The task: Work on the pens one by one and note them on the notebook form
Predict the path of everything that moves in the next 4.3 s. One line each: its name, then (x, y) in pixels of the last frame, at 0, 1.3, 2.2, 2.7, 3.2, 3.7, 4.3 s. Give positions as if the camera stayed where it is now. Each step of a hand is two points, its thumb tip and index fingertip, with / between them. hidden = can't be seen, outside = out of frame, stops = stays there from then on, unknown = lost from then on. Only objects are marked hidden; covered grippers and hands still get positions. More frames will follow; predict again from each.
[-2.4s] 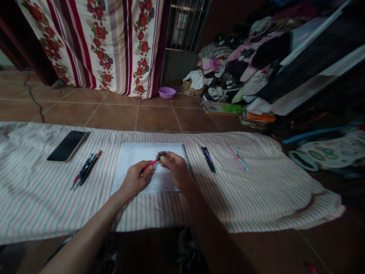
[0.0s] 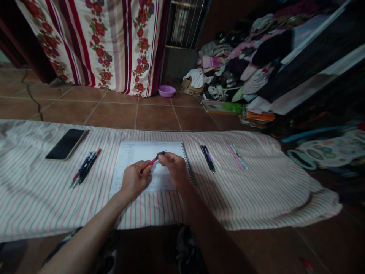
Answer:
left hand: (151, 166)/(153, 167) (148, 163)/(151, 159) (149, 165)/(151, 162) (151, 166)/(154, 164) stops
right hand: (160, 155)/(158, 160) (174, 161)/(172, 159) (172, 157)/(169, 155) (171, 157)/(167, 155) (170, 158)/(165, 157) stops

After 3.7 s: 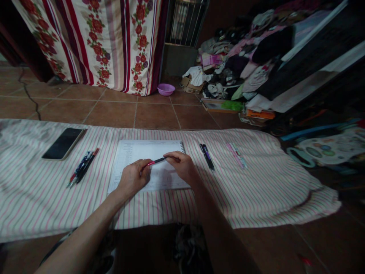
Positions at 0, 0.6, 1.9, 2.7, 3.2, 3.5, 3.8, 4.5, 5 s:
right hand: (168, 158)/(163, 157) (167, 159)/(164, 157) (165, 157)/(168, 168) (167, 156)/(163, 155) (166, 159)/(164, 157) (165, 158)/(165, 161) (165, 157)/(166, 163) (166, 158)/(163, 157) (165, 157)/(165, 162)

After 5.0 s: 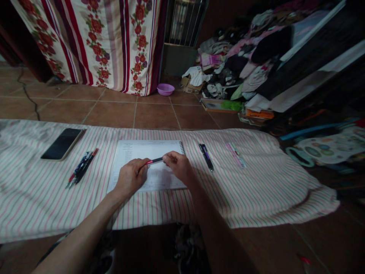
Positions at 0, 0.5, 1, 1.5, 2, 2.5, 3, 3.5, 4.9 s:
red pen: (149, 162) (149, 161) (149, 159) (147, 152) (135, 155) (136, 156) stops
black pen barrel: (157, 160) (157, 159) (159, 157) (160, 152) (149, 154) (150, 154) (150, 155) (150, 155) (152, 152)
left hand: (147, 165)/(151, 163) (147, 165)/(151, 162) (148, 165)/(148, 153) (143, 158)/(143, 156) (140, 156)/(141, 154) (141, 157)/(142, 154) (142, 157)/(142, 155) (144, 156)/(143, 155) (144, 154)/(145, 152)
right hand: (164, 157)/(164, 162) (164, 155)/(163, 160) (164, 155)/(163, 154) (164, 151)/(164, 150) (157, 154)/(156, 151) (157, 154)/(156, 153) (157, 154)/(156, 156) (157, 154)/(156, 157) (160, 149)/(158, 152)

